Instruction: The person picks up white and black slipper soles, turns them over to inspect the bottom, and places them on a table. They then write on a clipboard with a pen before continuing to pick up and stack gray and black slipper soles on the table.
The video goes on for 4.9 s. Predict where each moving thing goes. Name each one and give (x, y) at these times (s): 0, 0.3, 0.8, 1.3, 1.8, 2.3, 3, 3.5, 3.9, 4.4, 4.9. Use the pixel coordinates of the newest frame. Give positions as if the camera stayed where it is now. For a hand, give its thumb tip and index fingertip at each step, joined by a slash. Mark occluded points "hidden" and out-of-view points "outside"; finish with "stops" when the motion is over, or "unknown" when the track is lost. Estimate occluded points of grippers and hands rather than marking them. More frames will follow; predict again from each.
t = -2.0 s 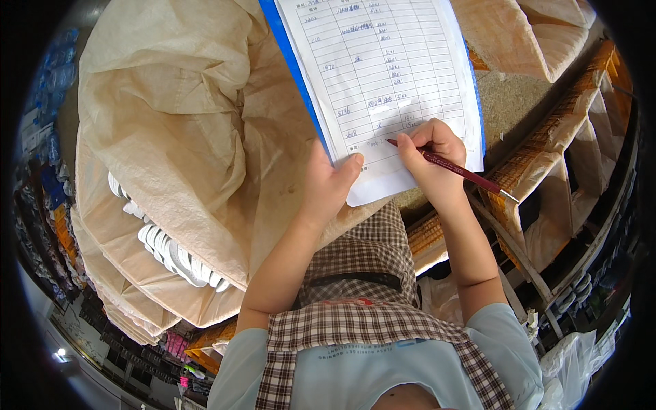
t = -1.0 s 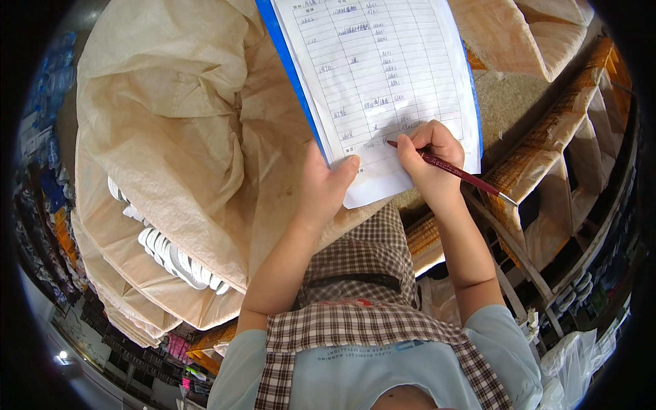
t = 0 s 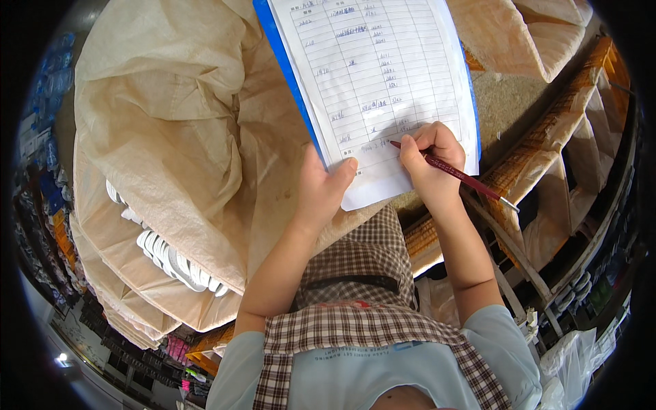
dark red pen: (453, 172) (452, 174) (459, 165) (461, 169) (466, 169) (464, 170) (473, 165) (478, 163) (484, 163) (487, 161) (512, 171)
left hand: (353, 159)/(342, 135) (353, 159)/(342, 135) (351, 158)/(342, 135) (352, 158)/(341, 135) (352, 158)/(341, 133) (351, 158)/(341, 133) (350, 157)/(338, 133) (349, 157)/(339, 132) (350, 157)/(339, 129) (349, 156)/(339, 128) (347, 152)/(330, 119)
right hand: (402, 141)/(417, 152) (403, 141)/(418, 152) (415, 137)/(429, 149) (414, 137)/(428, 149) (418, 136)/(431, 148) (419, 133)/(430, 146) (428, 131)/(440, 144) (435, 132)/(446, 143) (446, 130)/(455, 143) (444, 129)/(453, 144) (495, 131)/(491, 131)

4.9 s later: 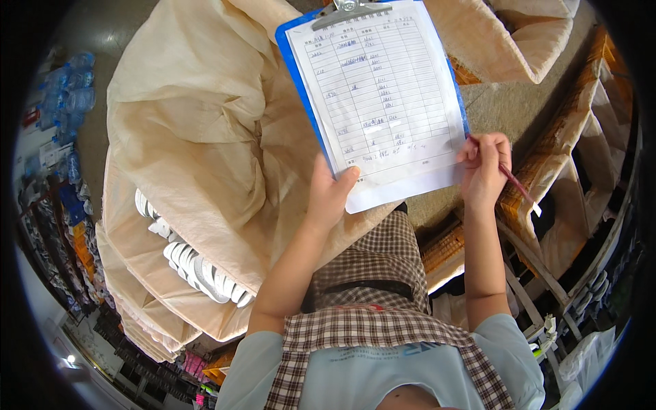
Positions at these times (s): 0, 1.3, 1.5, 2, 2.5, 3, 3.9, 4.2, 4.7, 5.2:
blue clipboard with paper forms: (376, 100) (377, 143) (379, 150) (378, 155) (379, 161) (378, 161) (380, 158) (383, 187) (386, 193) (388, 196)
dark red pen: (506, 172) (472, 221) (485, 221) (478, 392) outside outside hidden hidden hidden hidden
left hand: (356, 167)/(342, 140) (334, 218)/(333, 197) (334, 224)/(331, 201) (332, 231)/(322, 209) (328, 232)/(320, 212) (336, 227)/(334, 208) (335, 211)/(333, 202) (288, 143)/(295, 137) (215, 41)/(233, 38) (199, 49)/(216, 41)
right hand: (487, 137)/(483, 138) (451, 206)/(457, 203) (476, 218)/(478, 208) (421, 373)/(425, 361) outside outside outside outside outside outside

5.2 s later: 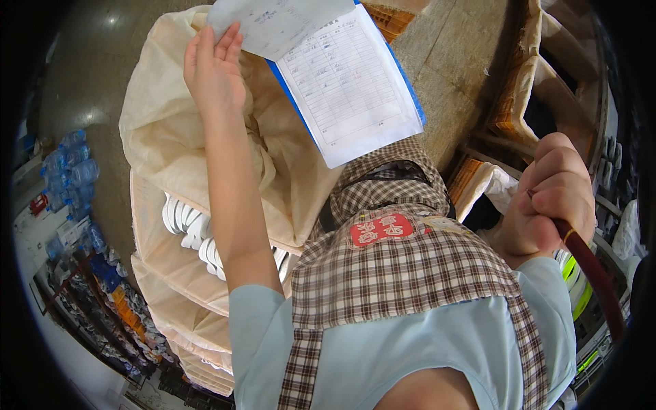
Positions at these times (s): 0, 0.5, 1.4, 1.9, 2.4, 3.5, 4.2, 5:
dark red pen: (591, 269) (524, 311) (388, 286) (391, 343) (403, 345) (407, 347) stops
left hand: (206, 30)/(212, 28) (207, 34)/(213, 34) (211, 40)/(215, 39) (210, 46)/(213, 44) (211, 45)/(215, 43) (214, 48)/(217, 45) stops
right hand: (522, 279)/(535, 202) (452, 265)/(481, 209) (414, 238)/(425, 210) (377, 291)/(385, 259) (388, 289)/(387, 261) (396, 290)/(394, 262) (400, 288)/(399, 262) (399, 287)/(400, 263)

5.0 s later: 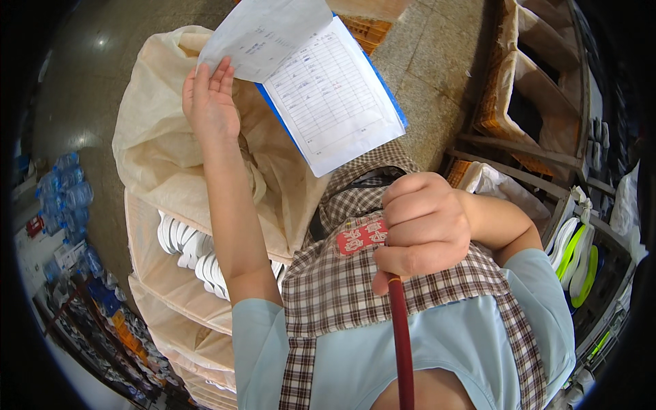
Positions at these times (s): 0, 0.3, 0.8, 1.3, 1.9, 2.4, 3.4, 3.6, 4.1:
blue clipboard with paper forms: (330, 93) (331, 94) (331, 93) (332, 95) (336, 93) (335, 98) (333, 93) (335, 91) (322, 74)
dark red pen: (402, 336) (401, 336) (406, 334) (405, 340) (384, 285) (357, 244) (471, 387) (502, 383) (526, 361)
left hand: (202, 66)/(205, 62) (202, 66)/(206, 62) (203, 67)/(207, 63) (205, 67)/(209, 62) (204, 82)/(203, 77) (201, 67)/(210, 61) (305, 100)/(293, 98) (304, 103)/(291, 100) (296, 102)/(286, 99)
right hand: (381, 275)/(381, 251) (379, 282)/(380, 251) (379, 290)/(384, 252) (384, 279)/(383, 256) (384, 249)/(389, 222) (393, 237)/(401, 216) (424, 379)/(404, 383) (472, 382)/(448, 389) (495, 367)/(473, 382)

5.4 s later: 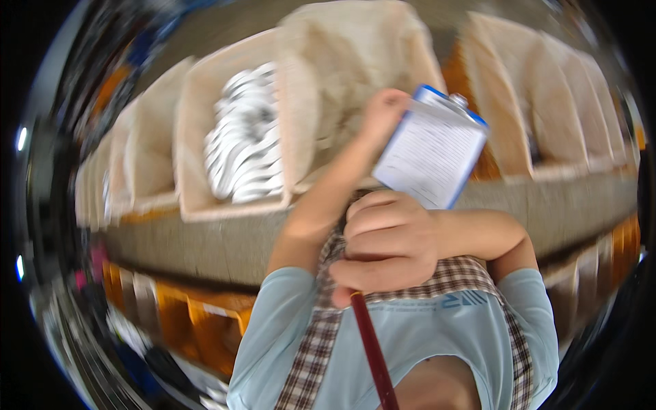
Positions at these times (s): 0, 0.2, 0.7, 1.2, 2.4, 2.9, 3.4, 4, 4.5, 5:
blue clipboard with paper forms: (433, 149) (431, 147) (434, 146) (433, 143) (428, 153) (427, 152) (457, 136) (531, 167) (567, 138) (559, 132)
dark red pen: (373, 348) (375, 304) (334, 248) (352, 245) (418, 203) hidden hidden hidden hidden hidden
left hand: (406, 102)/(407, 99) (401, 73)/(401, 73) (409, 55)/(410, 55) (407, 55)/(408, 53) (397, 134)/(396, 132) (400, 141)/(404, 139) (429, 131)/(434, 126) (525, 157)/(525, 151) (561, 131)/(559, 127) (559, 125)/(552, 124)
right hand: (340, 294)/(345, 268) (362, 244)/(371, 219) (354, 199)/(372, 183) (361, 194)/(383, 179) (427, 235)/(439, 235) (396, 251)/(396, 246) (427, 262)/(426, 262) (527, 267)/(523, 267) (585, 265)/(585, 264) (617, 249)/(615, 251)

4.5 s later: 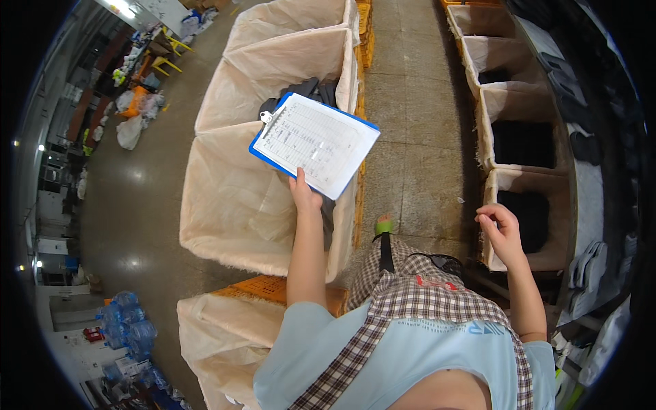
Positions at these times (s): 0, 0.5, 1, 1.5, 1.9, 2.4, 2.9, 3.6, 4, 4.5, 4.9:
blue clipboard with paper forms: (315, 143) (308, 138) (333, 119) stops
stack of gray slipper soles: hidden (632, 244) (632, 244) (632, 244) (631, 245) (633, 250) (630, 261) (628, 262) (638, 217) (556, 136) (554, 123)
left hand: (301, 168)/(299, 161) (299, 149)/(300, 149) (373, 91)/(364, 78) (634, 209)/(638, 200) unknown
right hand: (481, 220)/(480, 216) (488, 130)/(490, 132) (594, 173)/(591, 173) (619, 264)/(617, 264) (622, 255)/(619, 255) (627, 272)/(625, 272) (618, 284)/(614, 289) (616, 290)/(614, 288) (627, 250)/(623, 245) (528, 190)/(553, 181) (539, 178)/(547, 174)

